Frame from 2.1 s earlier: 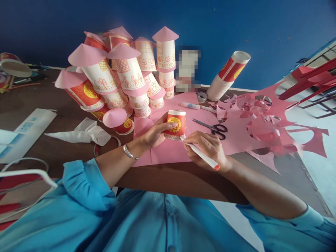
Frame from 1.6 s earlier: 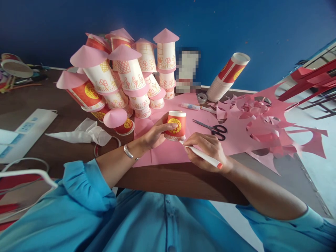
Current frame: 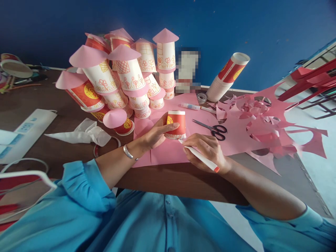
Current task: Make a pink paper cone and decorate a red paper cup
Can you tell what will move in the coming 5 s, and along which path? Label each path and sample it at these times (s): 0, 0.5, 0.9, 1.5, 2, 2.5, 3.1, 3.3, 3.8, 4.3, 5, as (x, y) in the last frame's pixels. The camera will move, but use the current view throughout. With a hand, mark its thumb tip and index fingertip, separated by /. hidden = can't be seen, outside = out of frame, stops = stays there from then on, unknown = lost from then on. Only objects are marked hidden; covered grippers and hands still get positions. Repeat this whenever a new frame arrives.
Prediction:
white marker with red end: (200, 156) (200, 154) (201, 155) (200, 157) (200, 159) (201, 158) (201, 157) (201, 156) (200, 156) (200, 156) (207, 134)
left hand: (182, 125)/(178, 122) (183, 125)/(180, 122) (182, 126)/(181, 120) (182, 125)/(181, 121) (182, 125)/(179, 122) (173, 119)/(176, 117) (174, 120)/(178, 117) (174, 120)/(178, 118) (175, 122)/(178, 119) (175, 123)/(179, 119) (171, 116)/(178, 113)
right hand: (186, 146)/(184, 150) (186, 144)/(183, 148) (187, 144)/(185, 148) (186, 147)/(183, 151) (185, 147)/(182, 151) (186, 147)/(184, 150) (187, 145)/(184, 149) (187, 145)/(184, 148) (186, 145)/(184, 148) (186, 145)/(184, 149) (195, 128)/(196, 119)

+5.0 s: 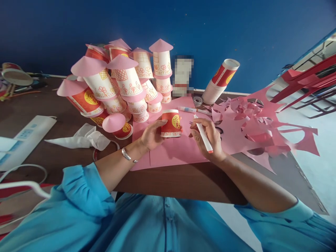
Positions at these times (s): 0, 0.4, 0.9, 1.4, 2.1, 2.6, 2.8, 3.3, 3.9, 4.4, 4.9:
red paper cup with gold emblem: (171, 123) (173, 124) (174, 122) (173, 120) (176, 124) (178, 126) (179, 127) (179, 127) (177, 125) stops
white marker with red end: (203, 136) (196, 136) (198, 134) (201, 132) (200, 148) (196, 146) (194, 147) (193, 145) (200, 142) (201, 142) (200, 146)
left hand: (168, 119)/(175, 116) (171, 121)/(175, 117) (179, 136)/(179, 118) (182, 135)/(177, 117) (187, 142)/(176, 115) (188, 143)/(180, 118) (188, 145)/(181, 117) (186, 144)/(180, 116) (185, 141)/(178, 116) (187, 141)/(180, 118) (189, 140)/(179, 121)
right hand: (191, 130)/(192, 122) (180, 138)/(186, 124) (182, 137)/(188, 123) (188, 135)/(192, 120) (187, 141)/(187, 139) (185, 138)/(184, 136) (183, 139)/(182, 137) (182, 136)/(182, 136) (190, 133)/(188, 133) (192, 132)/(189, 132) (188, 136)/(187, 137)

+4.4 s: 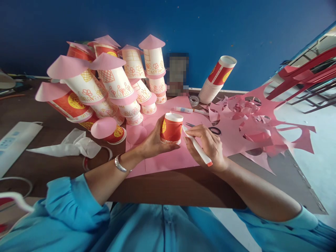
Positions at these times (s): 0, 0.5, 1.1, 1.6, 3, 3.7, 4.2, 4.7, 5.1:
white marker with red end: (198, 147) (196, 151) (188, 156) (187, 155) (194, 151) (193, 154) (188, 154) (195, 149) (196, 149)
right hand: (188, 136)/(185, 136) (184, 140)/(182, 142) (177, 146)/(176, 146) (176, 144)/(176, 146) (183, 141)/(181, 143) (181, 143)/(180, 145) (178, 145)/(175, 144) (184, 139)/(181, 140) (185, 138)/(183, 141)

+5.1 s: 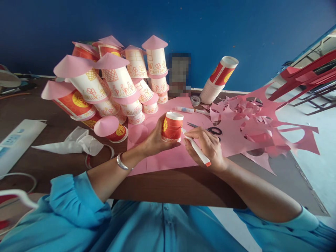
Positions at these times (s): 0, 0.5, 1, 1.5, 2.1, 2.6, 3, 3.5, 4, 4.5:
red paper cup with gold emblem: (172, 127) (174, 128) (175, 128) (174, 128) (172, 126) (173, 127) (171, 127) (169, 118) (172, 117) (173, 118)
white marker with red end: (197, 148) (198, 149) (196, 149) (194, 153) (194, 108) (183, 87) (192, 101) (192, 132) (195, 128) (194, 128)
left hand: (181, 142)/(174, 116) (183, 145)/(176, 118) (182, 146)/(176, 118) (184, 145)/(175, 117) (182, 141)/(174, 118) (180, 142)/(174, 119) (180, 142)/(175, 118) (174, 133)/(168, 112) (174, 132)/(168, 110) (176, 130)/(173, 112)
right hand: (187, 137)/(184, 139) (186, 139)/(183, 140) (185, 139)/(183, 141) (182, 142)/(181, 146) (191, 108)/(181, 104) (180, 87)/(180, 91) (189, 102)/(181, 96) (182, 131)/(178, 121) (178, 130)/(182, 120) (177, 132)/(180, 117)

